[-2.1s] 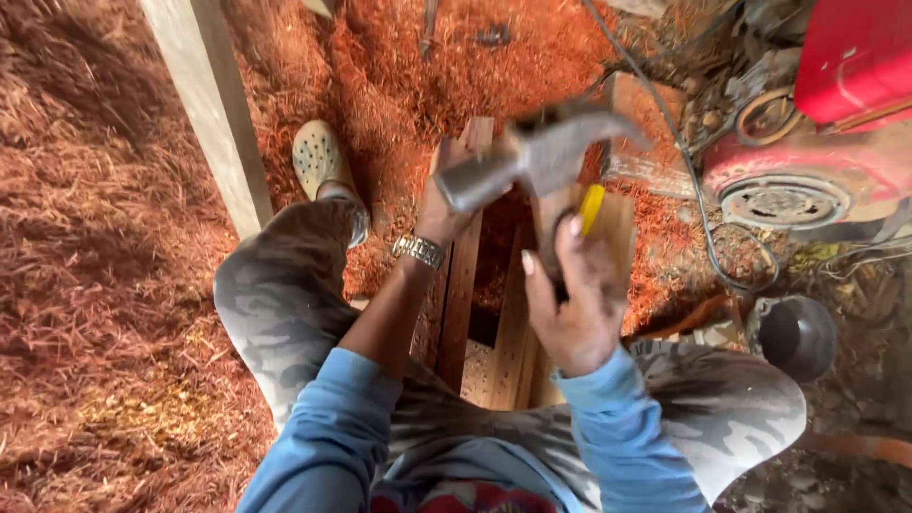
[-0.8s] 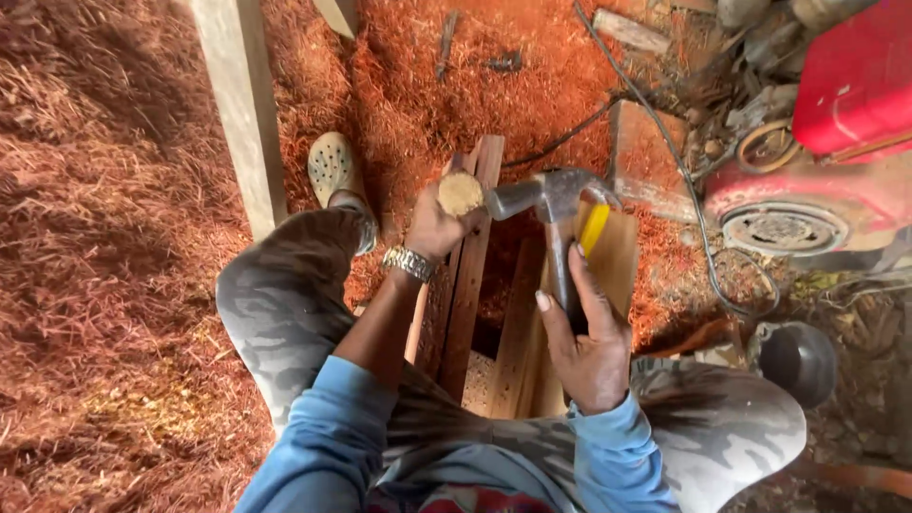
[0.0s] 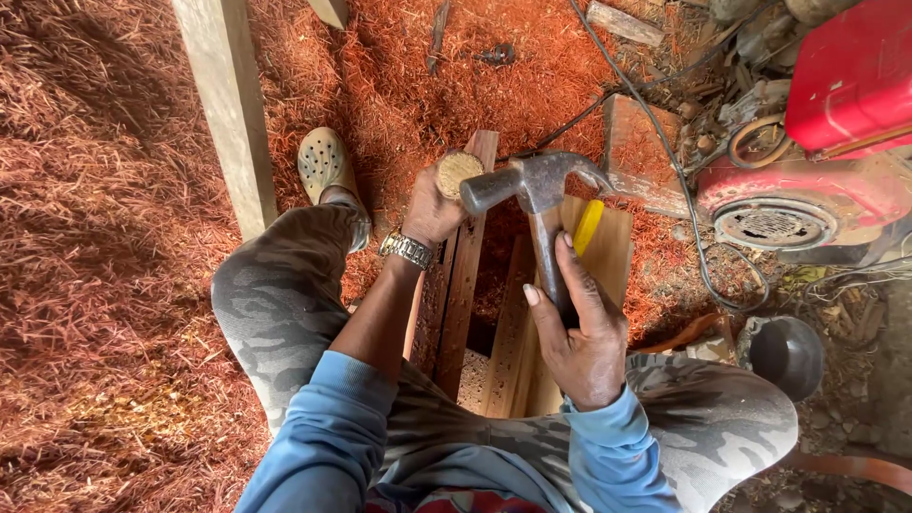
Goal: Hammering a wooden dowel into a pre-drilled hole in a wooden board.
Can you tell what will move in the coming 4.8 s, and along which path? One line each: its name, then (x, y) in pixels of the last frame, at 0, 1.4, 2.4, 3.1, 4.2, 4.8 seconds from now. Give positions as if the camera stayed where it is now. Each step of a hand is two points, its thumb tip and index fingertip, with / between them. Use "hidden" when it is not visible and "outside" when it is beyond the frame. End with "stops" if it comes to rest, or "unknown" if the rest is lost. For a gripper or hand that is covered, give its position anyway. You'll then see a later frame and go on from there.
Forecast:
claw hammer: (546, 228) (509, 207) (566, 184) (514, 226) (553, 236) (616, 283)
wooden-handled chisel: (457, 180) (464, 191) (481, 187) (467, 213) (459, 261) (460, 238)
left hand: (474, 182)/(476, 163) (483, 182)/(481, 168) (502, 199)/(492, 169) (491, 208)/(487, 201) (476, 258)/(486, 233) (506, 262)/(492, 249)
right hand: (533, 290)/(564, 239) (521, 253)/(537, 207) (532, 259)/(561, 212) (523, 283)/(531, 234) (537, 287)/(564, 241) (589, 326)/(628, 291)

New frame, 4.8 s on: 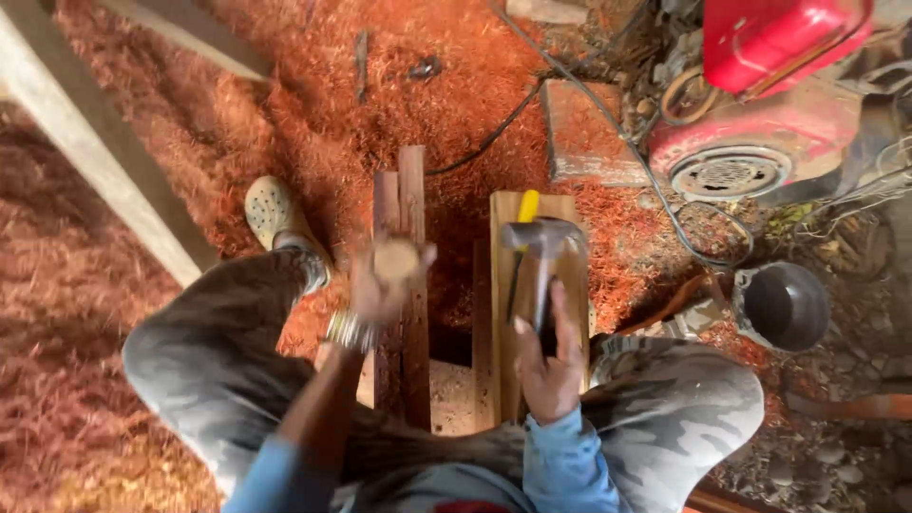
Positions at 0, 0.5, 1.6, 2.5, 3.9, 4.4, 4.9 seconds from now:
claw hammer: (539, 278) (779, 362) (637, 311) (534, 312) (513, 276) (521, 272) (512, 275)
wooden-handled chisel: (395, 262) (566, 300) (550, 288) stops
yellow-handled chisel: (527, 211) (527, 211) (379, 177) (380, 204) (404, 153) (403, 154) (371, 159)
left hand: (435, 277)/(420, 267) (562, 370)/(566, 357) (410, 189)/(406, 175) (422, 202)/(403, 212) (426, 153)/(417, 156) (397, 142)/(408, 154) (387, 151)/(393, 164)
right hand: (521, 325)/(552, 283) (718, 357)/(747, 347) (599, 326)/(624, 298) (507, 342)/(529, 307) (491, 308)/(513, 276) (499, 300)/(520, 273) (491, 304)/(514, 273)

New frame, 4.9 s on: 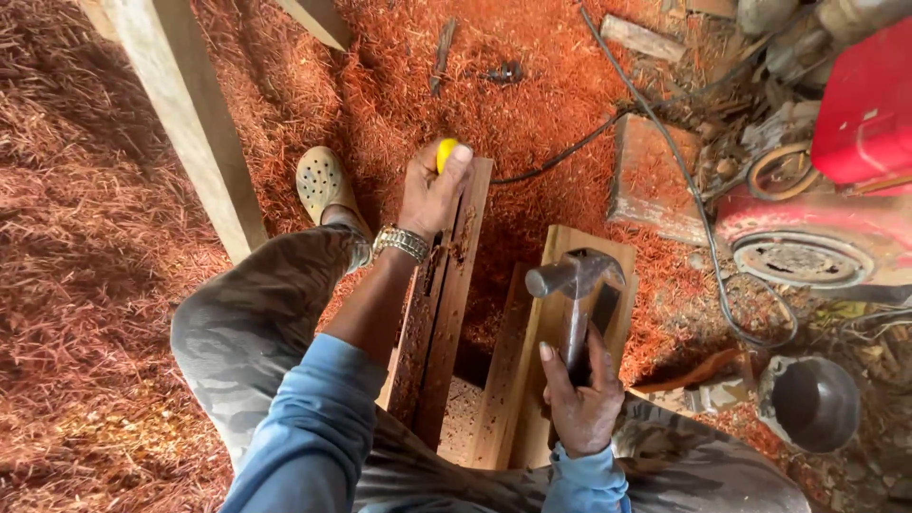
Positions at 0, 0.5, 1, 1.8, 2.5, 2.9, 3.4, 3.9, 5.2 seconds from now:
claw hammer: (576, 319) (576, 310) (581, 302) (572, 309) (562, 304) (568, 306) (565, 305) (560, 303) (561, 312)
yellow-handled chisel: (446, 157) (469, 149) (462, 187) (458, 157) (451, 198) (433, 139) (450, 153) (414, 187) (424, 172)
left hand: (464, 150)/(465, 162) (483, 141)/(482, 153) (480, 177)/(478, 193) (475, 133)/(480, 152) (475, 188)/(460, 197) (450, 127)/(440, 136) (462, 144)/(464, 145) (422, 172)/(434, 190) (457, 170)/(444, 187)
right hand: (547, 347)/(576, 317) (546, 342)/(573, 320) (552, 333)/(573, 314) (544, 335)/(567, 313) (537, 336)/(560, 312) (541, 336)/(559, 316) (539, 333)/(557, 311) (537, 337)/(550, 315) (533, 345)/(554, 319)

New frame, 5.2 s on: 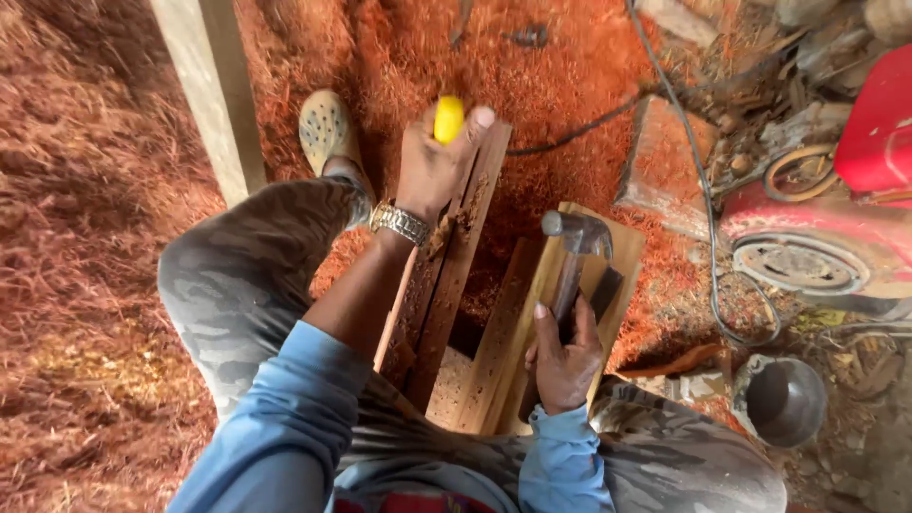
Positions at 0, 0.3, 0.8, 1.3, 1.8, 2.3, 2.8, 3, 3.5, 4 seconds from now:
claw hammer: (569, 279) (561, 287) (566, 279) (588, 287) (600, 290) (604, 301) (602, 315) (604, 317) (707, 318) (568, 274)
yellow-handled chisel: (447, 123) (440, 223) (430, 221) (417, 221) (438, 228) (413, 148) (459, 190) (467, 195) (497, 211) (482, 217)
left hand: (483, 123)/(465, 142) (464, 237)/(448, 197) (433, 230)/(424, 215) (430, 232)/(422, 222) (445, 235)/(428, 227) (436, 167)/(432, 150) (487, 203)/(479, 196) (502, 209)/(483, 211) (520, 228)/(508, 219) (501, 228)/(502, 221)
right hand: (539, 309)/(560, 287) (535, 315)/(556, 289) (537, 313)/(562, 285) (557, 312)/(573, 288) (567, 310)/(579, 292) (573, 319)/(577, 312) (569, 337)/(582, 319) (570, 338)/(581, 323) (641, 341)/(693, 307) (537, 339)/(586, 300)

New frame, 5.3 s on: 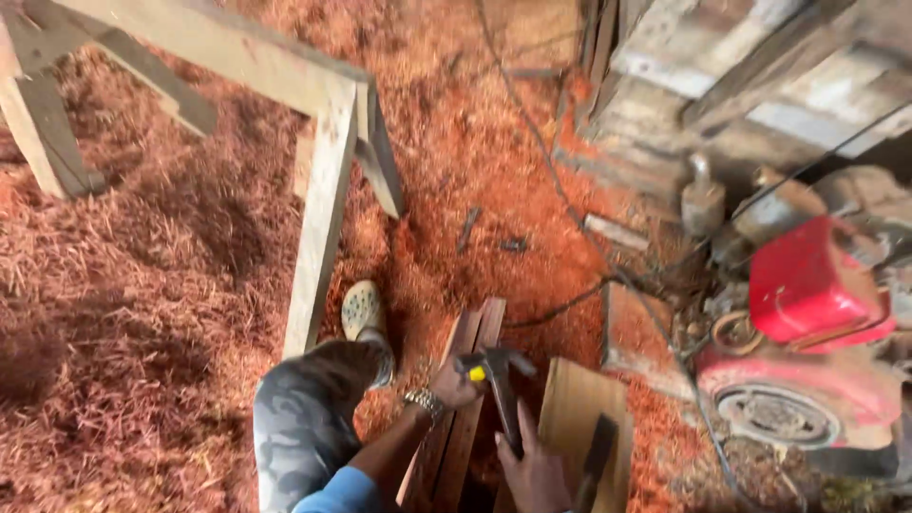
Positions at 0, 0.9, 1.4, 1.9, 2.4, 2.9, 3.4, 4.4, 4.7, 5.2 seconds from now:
claw hammer: (503, 395) hidden hidden (552, 398) (552, 416) (548, 415) (537, 415) (468, 356) (484, 342) (470, 370)
yellow-handled chisel: (475, 375) (484, 330) (456, 410) (446, 418) (438, 426) (441, 487) (419, 454) (443, 369) stops
left hand: (489, 375)/(496, 366) (493, 334)/(491, 317) (466, 416)/(478, 392) (498, 499)/(522, 488) (435, 466)/(450, 457) (448, 481)/(451, 476) (415, 472)/(430, 454) (455, 389)/(456, 378) (459, 381)/(464, 365) (463, 393)/(470, 363)

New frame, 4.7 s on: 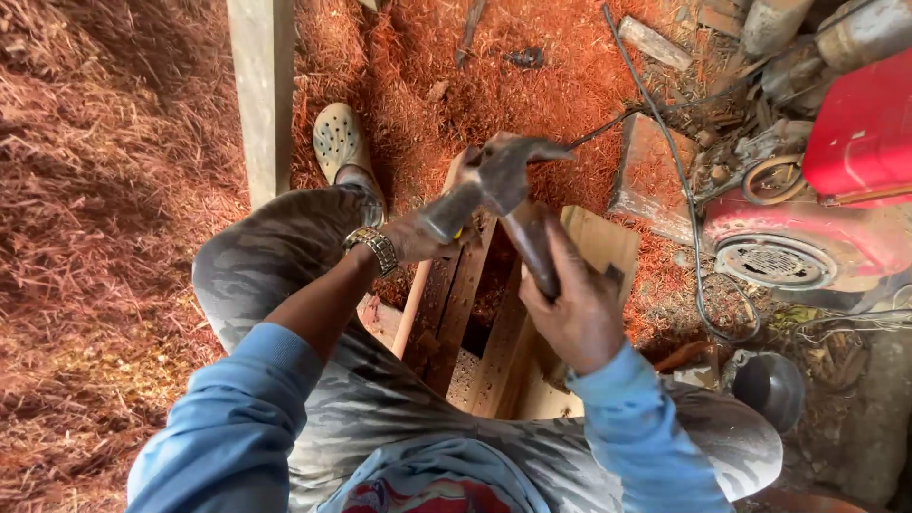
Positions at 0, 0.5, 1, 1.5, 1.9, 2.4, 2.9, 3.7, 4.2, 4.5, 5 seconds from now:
claw hammer: (522, 221) (492, 247) (512, 247) (518, 264) (557, 288) (565, 307) (569, 299) (568, 303) (567, 311) (586, 324) (583, 322)
yellow-handled chisel: (457, 234) (457, 236) (462, 235) (465, 214) (471, 215) (423, 308) (440, 332) (407, 185) (507, 294) (558, 301) (559, 297)
left hand: (471, 249)/(476, 230) (474, 260)/(482, 226) (472, 257)/(483, 210) (479, 249)/(491, 227) (482, 241)/(473, 231) (418, 316)/(448, 306) (440, 317)/(460, 320) (443, 195)/(448, 176) (530, 299)/(529, 286) (453, 310)/(448, 299) (459, 296)/(489, 272)
right hand: (531, 275)/(553, 213) (514, 299)/(515, 228) (524, 300)/(541, 232) (508, 305)/(535, 271) (536, 307)/(561, 284) (534, 339)/(562, 317) (536, 328)/(556, 311) (532, 327)/(547, 322) (536, 326)/(532, 317) (561, 329)/(552, 319) (562, 328)/(553, 321)

